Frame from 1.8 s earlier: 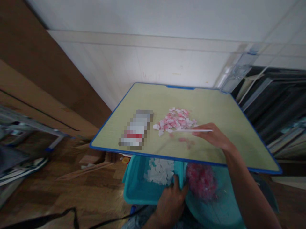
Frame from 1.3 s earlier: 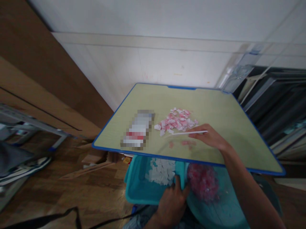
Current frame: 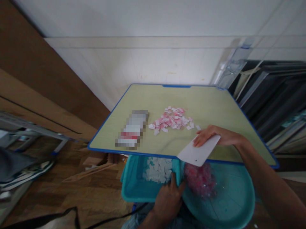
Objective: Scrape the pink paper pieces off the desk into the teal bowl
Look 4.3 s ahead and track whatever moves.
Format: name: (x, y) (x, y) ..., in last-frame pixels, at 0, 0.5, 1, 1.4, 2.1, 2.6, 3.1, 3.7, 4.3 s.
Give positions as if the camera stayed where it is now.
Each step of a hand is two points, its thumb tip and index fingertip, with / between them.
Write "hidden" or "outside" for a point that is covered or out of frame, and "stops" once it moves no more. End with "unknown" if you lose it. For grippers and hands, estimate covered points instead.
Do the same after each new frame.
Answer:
white plastic scraper card: (198, 150) (208, 147) (220, 129) (203, 129) (209, 143) (216, 153) (230, 143) (243, 169) (222, 139)
small bunch of pink paper pieces: (179, 140) (179, 140) (179, 140) (179, 140) (208, 160) hidden hidden hidden hidden
right hand: (210, 147)/(198, 148) (223, 147)/(206, 147) (225, 132)/(221, 128) (209, 133)/(207, 131) (216, 148)/(219, 148) (221, 157)/(232, 165) (233, 148)/(230, 149) (251, 179)/(235, 169) (221, 143)/(213, 139)

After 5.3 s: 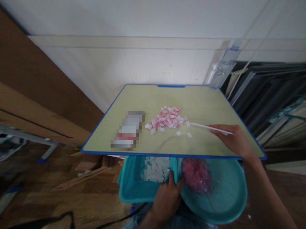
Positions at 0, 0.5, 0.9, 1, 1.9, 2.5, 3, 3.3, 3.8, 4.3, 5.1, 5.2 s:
white plastic scraper card: (211, 128) (214, 134) (196, 148) (202, 142) (200, 139) (199, 144) (204, 139) (208, 139) (202, 139) (192, 137) stops
small bunch of white paper pieces: (183, 134) (183, 134) (183, 134) (183, 134) (169, 143) (173, 143) (177, 138) (177, 141) (177, 142) (169, 142) (170, 140) (170, 140)
right hand: (211, 132)/(205, 132) (215, 137)/(208, 136) (198, 150)/(191, 149) (200, 145)/(194, 144) (201, 141)/(193, 139) (200, 144)/(192, 143) (204, 143)/(197, 143) (209, 141)/(203, 140) (202, 140)/(197, 140) (192, 137)/(187, 137) stops

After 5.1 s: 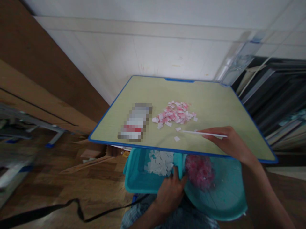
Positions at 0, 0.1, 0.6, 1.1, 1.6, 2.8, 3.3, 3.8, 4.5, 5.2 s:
white plastic scraper card: (204, 134) (203, 134) (220, 139) (212, 130) (189, 141) (197, 139) (183, 133) (172, 140) (179, 146) (218, 137)
small bunch of white paper pieces: (177, 134) (177, 134) (177, 134) (180, 135) (165, 139) (166, 139) (158, 141) (154, 146) hidden hidden
right hand: (204, 135)/(198, 134) (204, 135)/(198, 134) (217, 140)/(211, 139) (215, 134)/(210, 134) (192, 141)/(185, 140) (198, 143)/(196, 145) (186, 137)/(185, 138) (174, 143)/(174, 148) (179, 148)/(172, 146) (217, 140)/(211, 139)

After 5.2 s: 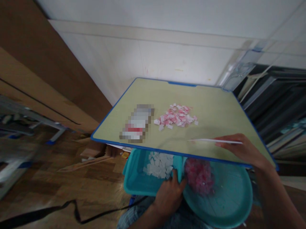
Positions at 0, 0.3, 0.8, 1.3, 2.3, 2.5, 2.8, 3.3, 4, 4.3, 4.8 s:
white plastic scraper card: (218, 141) (209, 126) (216, 127) (212, 141) (223, 126) (218, 127) (202, 137) (208, 125) (210, 132) (211, 126) (205, 128)
white paper square: hidden hidden hidden hidden (196, 123) (194, 126) (178, 136) stops
right hand: (217, 144)/(211, 143) (211, 129)/(207, 129) (217, 130)/(212, 128) (219, 142)/(210, 141) (226, 129)/(219, 130) (219, 129)/(214, 131) (206, 138)/(198, 137) (207, 126)/(200, 125) (210, 132)/(203, 132) (210, 129)/(203, 128) (204, 130)/(197, 129)

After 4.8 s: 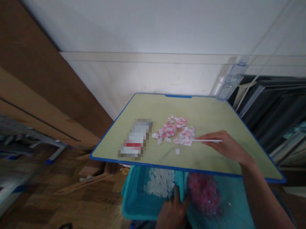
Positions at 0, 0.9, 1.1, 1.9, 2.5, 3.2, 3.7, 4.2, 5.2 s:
white plastic scraper card: (203, 141) (213, 154) (212, 156) (191, 144) (194, 156) (230, 159) (218, 149) (226, 160) (203, 138)
white paper square: (177, 151) (186, 156) (185, 160) (161, 159) stops
right hand: (203, 142)/(196, 141) (214, 156)/(208, 157) (213, 159)/(209, 160) (193, 147)/(191, 149) (199, 152)/(192, 154) (244, 159)/(227, 158) (224, 153)/(223, 152) (231, 165)/(239, 170) (207, 141)/(213, 147)

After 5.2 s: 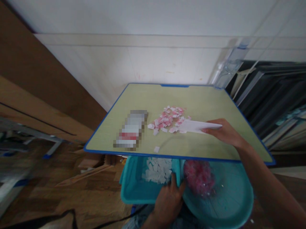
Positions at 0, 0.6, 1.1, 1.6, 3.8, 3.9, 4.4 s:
white plastic scraper card: (198, 127) (199, 130) (201, 129) (196, 129) (222, 145) (216, 135) (208, 132)
right hand: (202, 130)/(209, 135) (203, 133)/(202, 136) (206, 133)/(214, 136) (200, 132)/(210, 135) (224, 146)/(221, 145) (218, 139)/(213, 138) (210, 134)/(207, 134)

